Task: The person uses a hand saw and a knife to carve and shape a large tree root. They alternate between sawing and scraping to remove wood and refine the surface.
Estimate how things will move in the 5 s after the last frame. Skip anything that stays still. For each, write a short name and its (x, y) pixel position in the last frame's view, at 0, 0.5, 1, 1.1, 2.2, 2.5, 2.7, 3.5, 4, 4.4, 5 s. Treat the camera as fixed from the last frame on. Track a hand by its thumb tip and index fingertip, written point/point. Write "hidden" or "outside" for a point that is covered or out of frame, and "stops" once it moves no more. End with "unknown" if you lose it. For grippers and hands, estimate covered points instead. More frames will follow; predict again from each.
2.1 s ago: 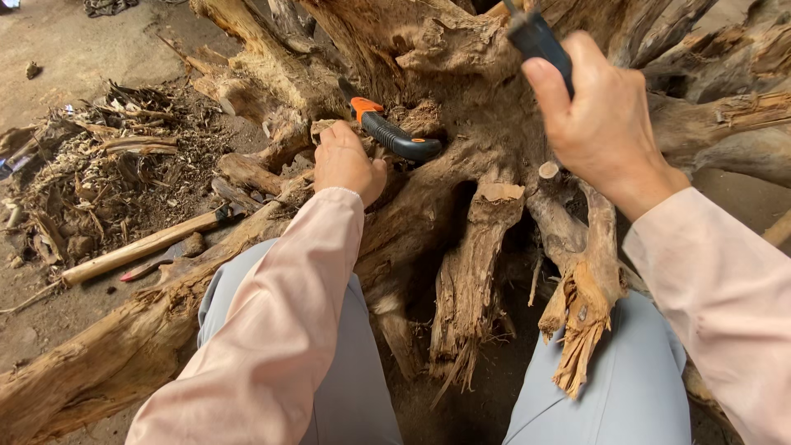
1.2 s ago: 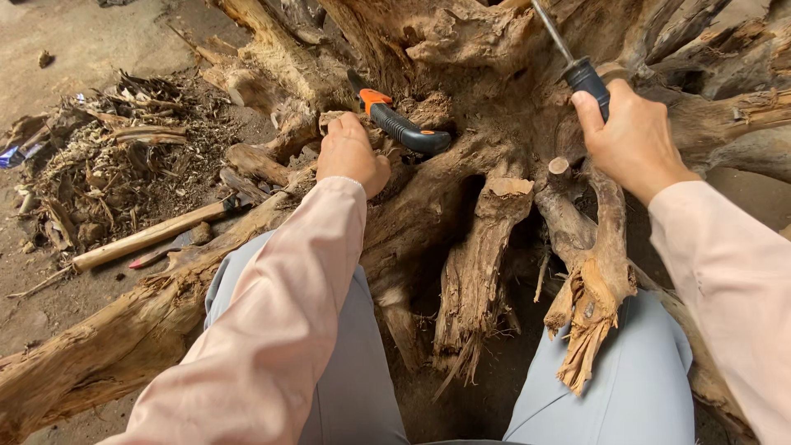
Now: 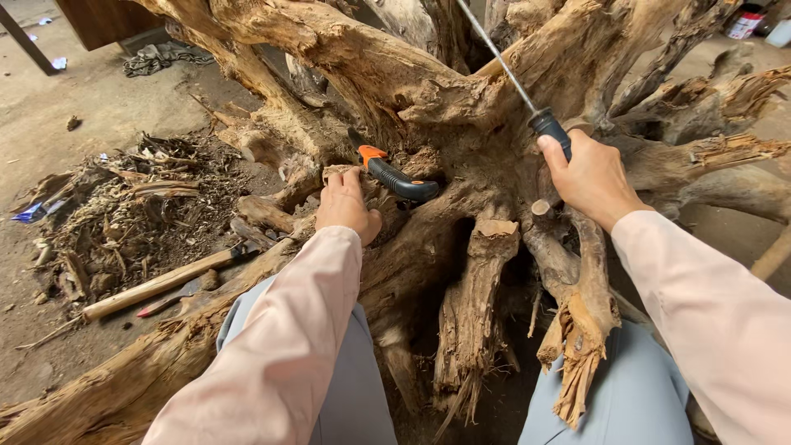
machete with black handle: (540, 117) (514, 92) (476, 60) (521, 90) (485, 63) (537, 119) (468, 70) (544, 121) (501, 77) (507, 66) (494, 74)
right hand: (533, 135)/(549, 159) (518, 125)/(536, 132) (502, 115)/(527, 115) (527, 121)/(546, 137) (510, 120)/(531, 121) (539, 138)/(566, 162) (494, 126)/(528, 130) (533, 125)/(551, 148) (507, 111)/(524, 114) (516, 94)/(546, 118) (505, 103)/(528, 122)

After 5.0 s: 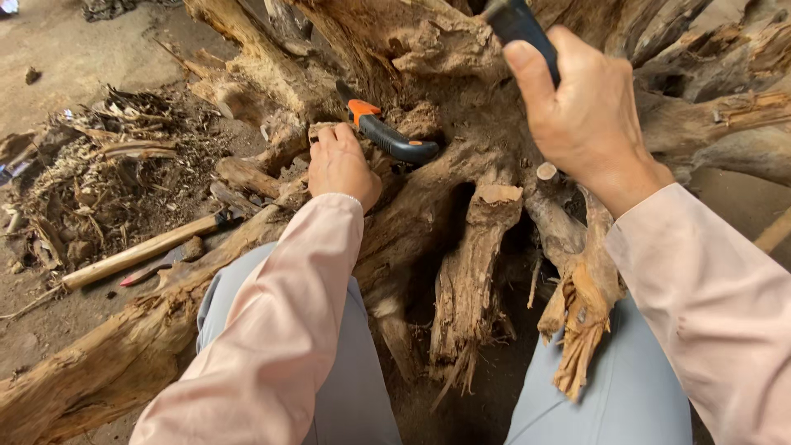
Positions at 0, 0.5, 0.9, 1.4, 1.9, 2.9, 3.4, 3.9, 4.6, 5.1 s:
machete with black handle: (504, 11) (532, 35) (560, 74) (555, 71) (558, 13) (536, 25) (540, 70) (563, 85) (556, 52) (567, 66)
right hand: (516, 47)/(539, 72) (534, 54)/(555, 96) (549, 88)/(565, 127) (562, 101)/(573, 102) (558, 57)/(566, 68) (543, 56)/(563, 84) (545, 94)/(567, 125) (562, 101)/(589, 133) (566, 76)/(571, 120) (572, 88)/(577, 135)

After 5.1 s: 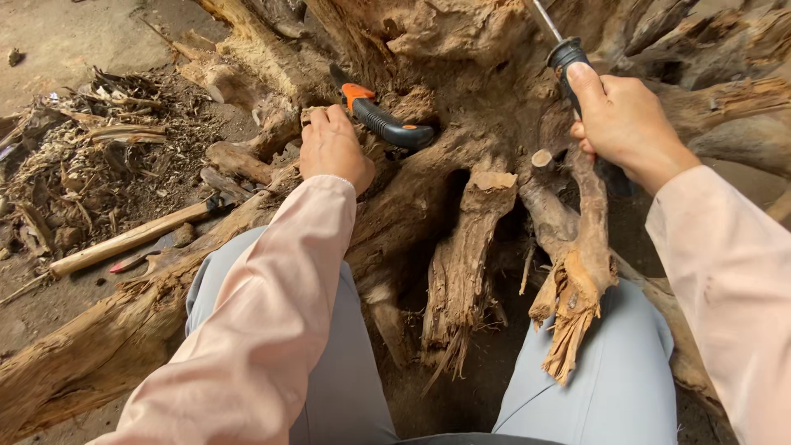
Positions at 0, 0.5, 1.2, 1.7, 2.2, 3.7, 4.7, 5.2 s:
machete with black handle: (565, 51) (562, 78) (560, 61) (558, 70) (514, 28) (561, 44) (543, 61) outside
right hand: (569, 73)/(573, 122) (550, 86)/(574, 113) (564, 82)/(574, 125) (557, 65)/(562, 107) (523, 76)/(538, 79) (571, 68)/(565, 119) (541, 75)/(554, 105) (541, 68)/(547, 52)

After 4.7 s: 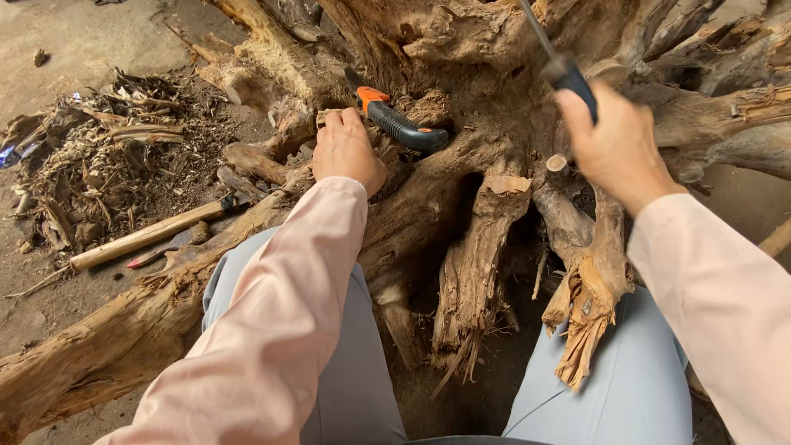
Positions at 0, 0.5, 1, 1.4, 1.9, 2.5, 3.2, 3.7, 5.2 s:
machete with black handle: (559, 68) (516, 5) outside (571, 57) (576, 93) (571, 90) (575, 67) (568, 82) (552, 38)
right hand: (557, 82)/(569, 112) (558, 75)/(564, 59) (563, 29)/(576, 58) (591, 67)/(572, 123) (568, 96)/(584, 129) (562, 89)/(572, 127) (581, 83)/(570, 129) (562, 85)/(569, 134) (564, 68)/(568, 118)

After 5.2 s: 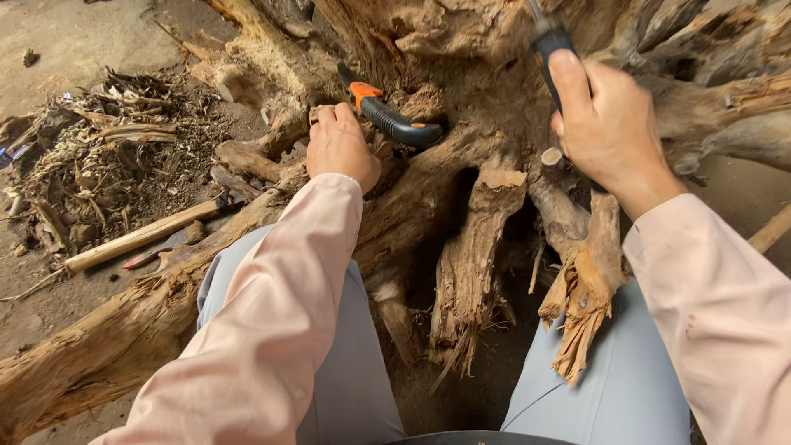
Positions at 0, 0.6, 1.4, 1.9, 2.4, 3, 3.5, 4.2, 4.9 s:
machete with black handle: (546, 31) (556, 55) outside (551, 35) (569, 67) (571, 85) (538, 20) (563, 68) (348, 62)
left hand: (358, 157)/(347, 117) (361, 152)/(348, 111) (359, 160)/(345, 118) (363, 154)/(348, 112) (361, 158)/(348, 113) (358, 162)/(344, 117) (356, 160)/(345, 117) (359, 158)/(345, 116) (378, 84)/(381, 97)
right hand: (559, 61)/(563, 112) (567, 79)/(566, 126) (527, 39)/(549, 48) (579, 56)/(559, 118) (577, 87)/(570, 131) (561, 94)/(577, 133) (544, 54)/(555, 77) (563, 73)/(564, 113) (419, 113)/(394, 124)

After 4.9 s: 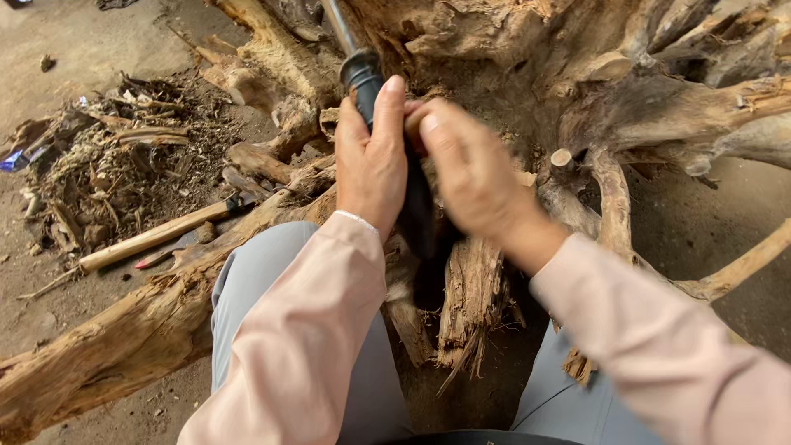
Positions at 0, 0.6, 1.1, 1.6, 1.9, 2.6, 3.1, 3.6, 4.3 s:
machete with black handle: (358, 63) (376, 100) (386, 100) (390, 101) (406, 110) (454, 125) (488, 147) (704, 46) (629, 49)
rough brown wood chunk: hidden hidden hidden (745, 200) (691, 255) (71, 174) (19, 297) stops
left hand: (388, 84)/(391, 98) (403, 134)/(380, 143) (410, 134)/(388, 143) (414, 140)/(395, 141) (425, 153)/(402, 139) (473, 163)/(444, 158) (463, 165)/(464, 175) (416, 127)/(418, 146) (359, 118)/(335, 110)

